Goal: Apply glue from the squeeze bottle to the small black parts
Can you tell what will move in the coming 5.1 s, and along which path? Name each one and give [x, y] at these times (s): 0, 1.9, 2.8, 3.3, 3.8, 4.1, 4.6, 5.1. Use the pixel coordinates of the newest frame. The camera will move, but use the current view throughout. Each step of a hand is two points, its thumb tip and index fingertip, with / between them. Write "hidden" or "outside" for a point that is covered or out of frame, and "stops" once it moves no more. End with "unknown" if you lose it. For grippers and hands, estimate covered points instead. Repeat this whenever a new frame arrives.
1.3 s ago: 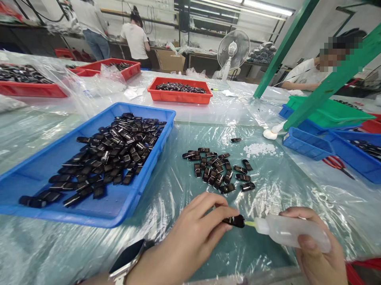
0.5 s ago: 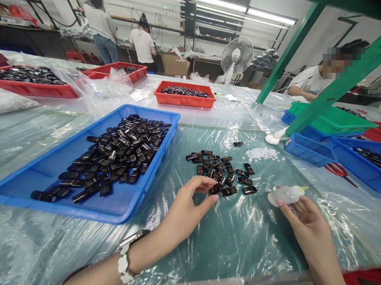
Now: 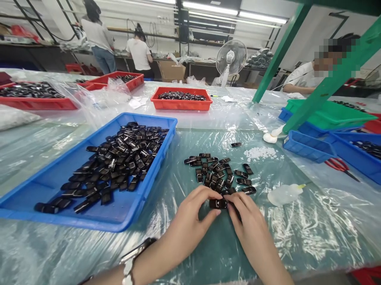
translucent glue squeeze bottle: [285, 195] [285, 195] [299, 221] [287, 228] [271, 235] [273, 233] stops
small black plastic part: hidden hidden [200, 205] [219, 203] [225, 214] [227, 215] stops
left hand: [217, 208]/[223, 201] [172, 180]/[195, 154] [216, 199]/[203, 214] [221, 207]/[229, 200] [225, 217]/[234, 212] [227, 222]/[235, 215] stops
right hand: [231, 205]/[222, 202] [299, 209]/[293, 187] [308, 221]/[300, 210] unknown

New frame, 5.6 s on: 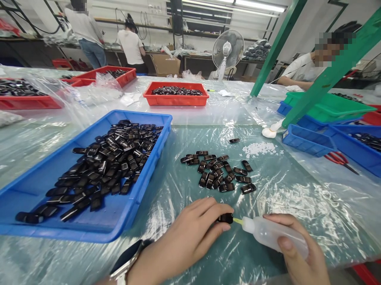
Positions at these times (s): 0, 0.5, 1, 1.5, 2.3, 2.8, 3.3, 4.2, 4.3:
translucent glue squeeze bottle: [274, 235] [278, 235] [275, 232] [274, 232] [275, 230] [280, 234] [290, 196] [290, 200] [290, 200]
small black plastic part: [225, 218] [228, 217] [221, 212] [222, 214] [225, 220] [225, 219] [211, 198] [212, 202] [217, 208]
left hand: [228, 224]/[235, 215] [223, 217]/[240, 211] [222, 218]/[231, 206] [220, 219]/[234, 212] [222, 223]/[236, 217] [222, 223]/[236, 213] [210, 201]/[219, 193] [210, 205]/[219, 202] [218, 213]/[227, 209]
right hand: [277, 229]/[265, 224] [277, 226]/[267, 224] [274, 227]/[266, 222] [274, 227]/[265, 223] [276, 225]/[265, 223] [284, 233]/[268, 221] [285, 205]/[287, 194] [226, 205]/[223, 209] [231, 209]/[226, 212]

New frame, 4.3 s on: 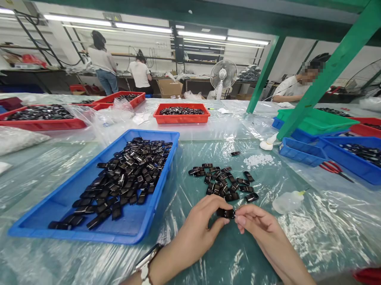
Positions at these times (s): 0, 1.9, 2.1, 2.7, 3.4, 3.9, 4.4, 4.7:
translucent glue squeeze bottle: [288, 202] [283, 207] [284, 208] [320, 220] [303, 234] [289, 245] [292, 246] [295, 245]
small black plastic part: hidden hidden hidden [217, 221] [231, 220] [239, 229] [241, 232] [242, 234]
left hand: [226, 217]/[234, 213] [203, 200]/[209, 188] [217, 213]/[221, 201] [230, 213]/[217, 233] [238, 224]/[234, 227] [247, 236]/[238, 228] [250, 241]/[242, 231] [252, 243]/[243, 232]
right hand: [238, 212]/[234, 217] [281, 205]/[277, 197] [283, 205]/[279, 198] [328, 218]/[301, 212] unknown

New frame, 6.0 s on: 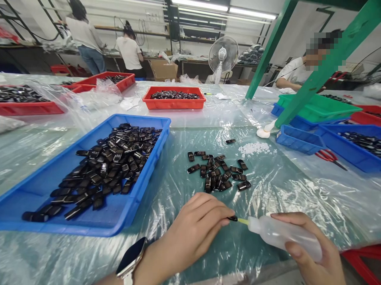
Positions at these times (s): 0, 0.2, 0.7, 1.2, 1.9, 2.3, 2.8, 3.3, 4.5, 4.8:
translucent glue squeeze bottle: [284, 235] [284, 233] [281, 230] [280, 227] [278, 226] [278, 226] [278, 227] [295, 198] [281, 189] [281, 189]
small black plastic part: [231, 218] [227, 214] [227, 218] [228, 219] [226, 216] [227, 218] [228, 219] [200, 182] [207, 192] [199, 185]
left hand: [228, 221]/[237, 217] [228, 220]/[235, 208] [229, 222]/[235, 212] [228, 224]/[236, 213] [230, 225]/[236, 213] [231, 225]/[235, 214] [229, 226]/[235, 215] [197, 186]/[209, 173] [211, 193]/[211, 186] [204, 187]/[204, 179]
right hand: [286, 232]/[274, 223] [285, 232]/[274, 222] [287, 231]/[270, 218] [285, 231]/[268, 218] [283, 227]/[269, 216] [279, 228]/[267, 217] [283, 233]/[265, 217] [294, 203]/[286, 189] [224, 196]/[218, 200] [217, 205]/[214, 204]

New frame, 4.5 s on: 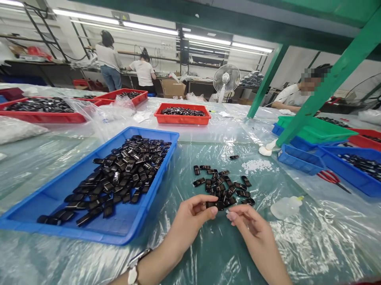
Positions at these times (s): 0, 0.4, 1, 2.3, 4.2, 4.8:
small black plastic part: [215, 205] [207, 198] [224, 214] hidden hidden hidden
small black plastic part: hidden hidden hidden hidden [223, 213] [229, 225]
left hand: [220, 207]/[219, 199] [213, 200]/[212, 192] [226, 216]/[226, 208] [185, 194]/[202, 180] [225, 217]/[235, 206] [230, 230]/[242, 221]
right hand: [231, 211]/[225, 215] [225, 219]/[221, 218] [240, 212]/[235, 220] unknown

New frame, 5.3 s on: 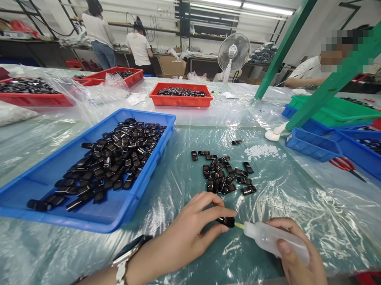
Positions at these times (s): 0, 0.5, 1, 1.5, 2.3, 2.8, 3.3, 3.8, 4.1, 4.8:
translucent glue squeeze bottle: [276, 241] [277, 241] [275, 239] [276, 236] [276, 238] [276, 236] [303, 230] [302, 200] stops
small black plastic part: [226, 221] [225, 219] [225, 221] [223, 214] [224, 217] [223, 215] [213, 195] [208, 196] [212, 196] [224, 210]
left hand: [226, 227]/[240, 218] [227, 228]/[237, 217] [227, 228]/[237, 221] [225, 218]/[236, 209] [225, 222]/[236, 214] [225, 221]/[234, 212] [212, 199]/[222, 191] [207, 198]/[216, 193] [210, 200]/[221, 195] [214, 212]/[233, 208]
right hand: [278, 230]/[269, 229] [276, 228]/[267, 230] [274, 229]/[267, 230] [272, 231]/[267, 228] [273, 231]/[266, 229] [272, 230]/[266, 226] [315, 227]/[300, 214] [295, 215]/[309, 215] [229, 201]/[217, 204] [233, 205]/[228, 214]

